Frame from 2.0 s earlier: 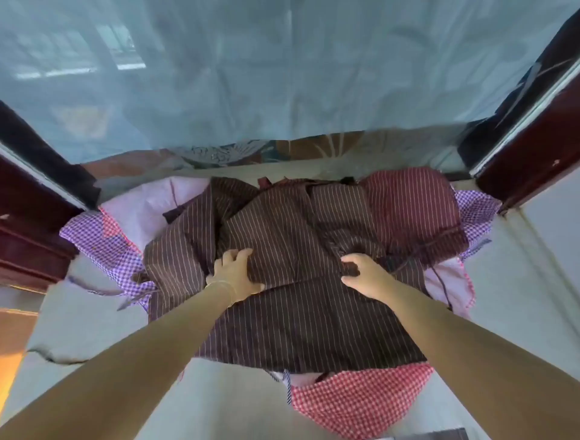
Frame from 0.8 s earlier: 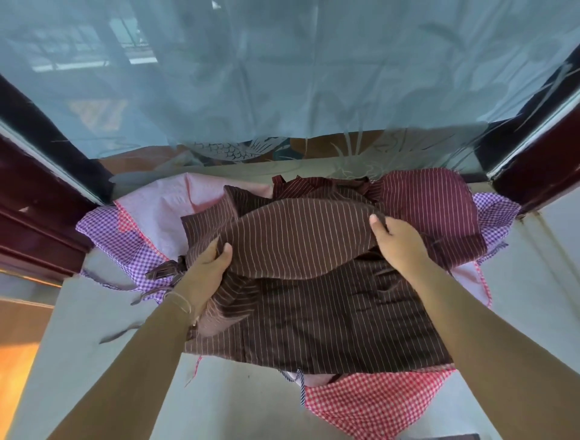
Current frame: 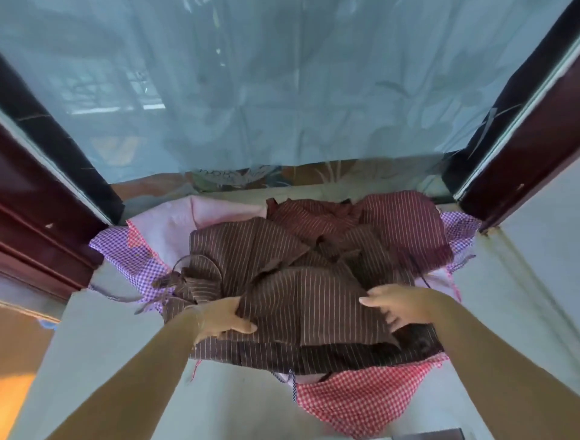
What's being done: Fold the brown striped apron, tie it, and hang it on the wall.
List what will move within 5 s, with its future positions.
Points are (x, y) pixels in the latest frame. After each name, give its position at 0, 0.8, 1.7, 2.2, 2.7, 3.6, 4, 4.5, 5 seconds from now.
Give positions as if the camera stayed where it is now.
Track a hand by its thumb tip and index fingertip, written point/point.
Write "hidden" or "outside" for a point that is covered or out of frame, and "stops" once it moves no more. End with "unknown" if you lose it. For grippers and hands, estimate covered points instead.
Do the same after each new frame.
brown striped apron: (304, 290) (296, 296) (308, 291) (315, 298) (341, 298) (328, 283) (353, 227) (320, 236) (302, 268)
left hand: (255, 329)/(262, 317) (274, 320)/(283, 333) (372, 342)/(372, 344) (401, 384)/(399, 381) (317, 304)/(302, 307) (286, 282)/(285, 292) (315, 175)/(329, 185) (256, 178)/(249, 193) (234, 224)/(244, 230)
right hand: (365, 306)/(363, 306) (298, 288)/(289, 293) (392, 342)/(398, 369) (394, 352)/(378, 365) (416, 271)/(426, 276) (376, 346)/(393, 349) (411, 156)/(399, 164) (379, 183)/(370, 188) (389, 246)/(380, 253)

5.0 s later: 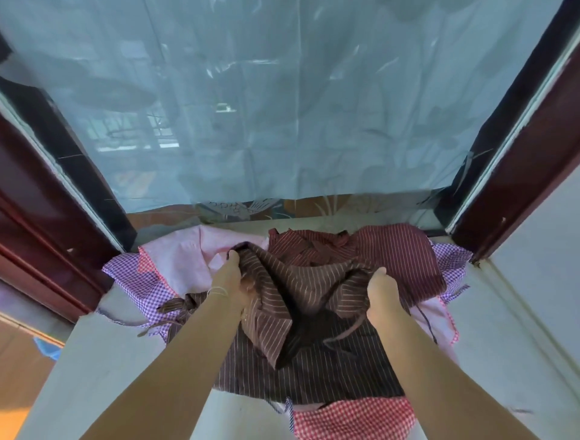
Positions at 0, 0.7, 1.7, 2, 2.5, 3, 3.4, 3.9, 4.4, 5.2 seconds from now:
brown striped apron: (299, 290) (275, 277) (303, 300) (307, 305) (323, 308) (332, 298) (309, 286) (318, 275) (313, 267) (304, 228)
left hand: (239, 249)/(248, 255) (291, 282)/(296, 283) (308, 257)/(318, 243) (318, 246)/(328, 249) (350, 247)/(341, 244) (352, 228)/(343, 222) (343, 196)/(357, 186) (350, 162)/(347, 178) (343, 149)/(341, 161) (220, 117)/(226, 132)
right hand: (379, 271)/(372, 278) (307, 307)/(300, 275) (326, 250)/(325, 246) (333, 242)/(331, 241) (351, 241)/(349, 244) (351, 233)/(349, 225) (367, 196)/(364, 197) (340, 208)/(346, 198) (327, 194)/(365, 209) (379, 219)/(381, 233)

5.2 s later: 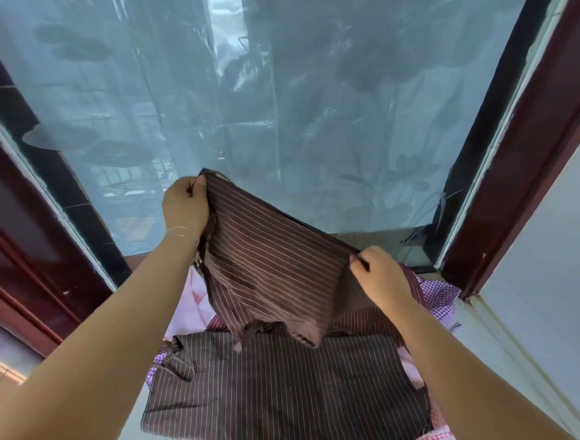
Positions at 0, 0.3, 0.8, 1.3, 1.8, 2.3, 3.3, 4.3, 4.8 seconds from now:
brown striped apron: (276, 268) (286, 272) (283, 315) (271, 341) (265, 343) (268, 341) (264, 323) (284, 338) (258, 322)
left hand: (199, 173)/(206, 185) (195, 205)/(200, 213) (198, 269)/(201, 283) (288, 303)/(291, 278) (275, 281)/(275, 290) (278, 280)/(280, 283) (234, 272)/(237, 283) (238, 289)/(243, 290) (168, 278)/(169, 281)
right hand: (348, 258)/(352, 271) (361, 255)/(378, 268) (369, 263)/(369, 257) (267, 280)/(264, 259) (296, 263)/(289, 262) (284, 297)/(282, 297) (330, 316)/(327, 322) (339, 310)/(352, 288) (359, 276)/(357, 283)

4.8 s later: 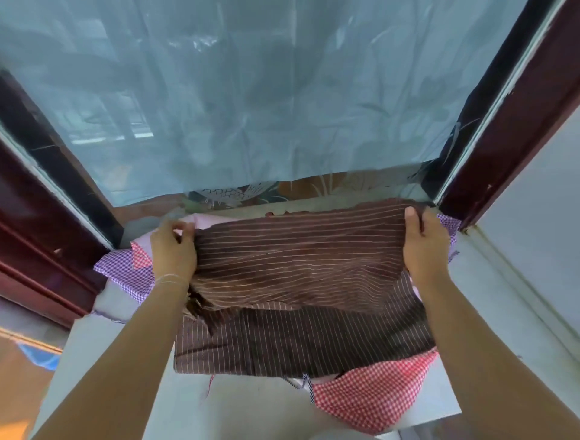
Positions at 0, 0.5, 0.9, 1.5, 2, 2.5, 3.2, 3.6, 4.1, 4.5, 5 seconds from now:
brown striped apron: (299, 261) (316, 299) (366, 310) (357, 303) (340, 310) (332, 299) (321, 309) (316, 305) (315, 311) (308, 315) (307, 314)
left hand: (190, 224)/(191, 228) (259, 330)/(268, 340) (289, 277)/(292, 281) (303, 253)/(293, 252) (284, 354)/(268, 350) (243, 281)/(240, 291) (194, 337)/(186, 336) (170, 329)/(165, 336) (187, 316)/(186, 321) (184, 324)/(180, 338) (198, 347)/(195, 356)
right hand: (406, 207)/(399, 216) (425, 214)/(420, 212) (456, 245)/(463, 247) (354, 267)/(353, 257) (336, 292)/(342, 288) (338, 293)/(343, 289) (331, 323)/(342, 292) (332, 323)/(343, 292) (265, 312)/(269, 304) (272, 297)/(277, 291) (266, 303)/(268, 293)

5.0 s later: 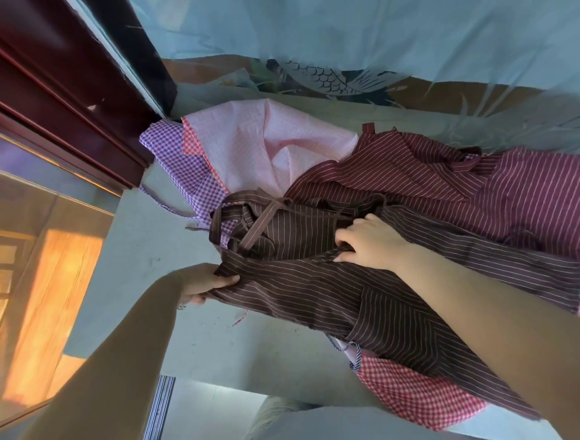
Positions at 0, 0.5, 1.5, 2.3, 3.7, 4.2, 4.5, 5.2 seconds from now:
brown striped apron: (381, 290) (380, 290) (374, 280) (410, 285) (390, 291) (388, 293) (403, 300) (437, 291)
left hand: (243, 279)/(238, 280) (235, 245)/(227, 254) (202, 281)/(205, 281) (223, 270)/(224, 274) (207, 334)/(212, 332) (207, 335)/(211, 325) (243, 311)/(246, 316) (349, 317)/(336, 295)
right hand: (332, 257)/(337, 240) (330, 242)/(333, 233) (464, 362)/(456, 378) (530, 360)/(523, 365) (569, 357)/(556, 364) (336, 325)/(331, 293) (313, 331)/(310, 297) (429, 311)/(429, 297)

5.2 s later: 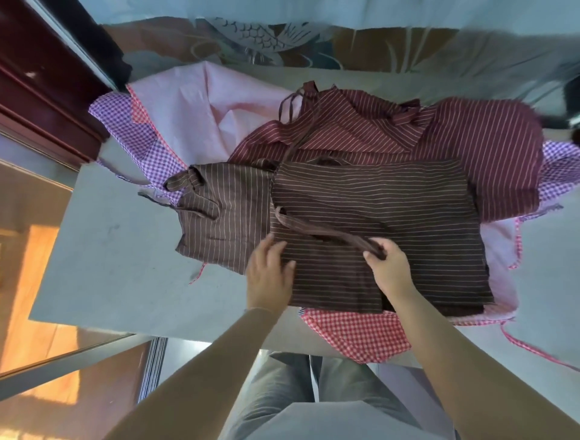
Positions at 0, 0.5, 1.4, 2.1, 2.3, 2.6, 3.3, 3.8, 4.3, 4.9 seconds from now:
brown striped apron: (372, 231) (375, 232) (378, 230) (375, 233) (377, 232) (378, 231) (368, 257) (367, 245) (365, 245) (366, 240)
left hand: (290, 260)/(280, 243) (277, 252)/(272, 254) (297, 206)/(282, 194) (324, 318)/(333, 277) (326, 299)/(338, 268) (330, 273)/(334, 259) (316, 254)/(305, 255) (301, 229)/(293, 217) (314, 244)/(291, 221) (304, 242)/(286, 227)
right hand: (367, 252)/(369, 241) (369, 244)/(371, 235) (349, 242)/(350, 215) (368, 311)/(355, 279) (365, 302)/(358, 274) (363, 292)/(360, 261) (372, 249)/(375, 239) (353, 218)/(354, 209) (346, 234)/(346, 196) (388, 217)/(393, 207)

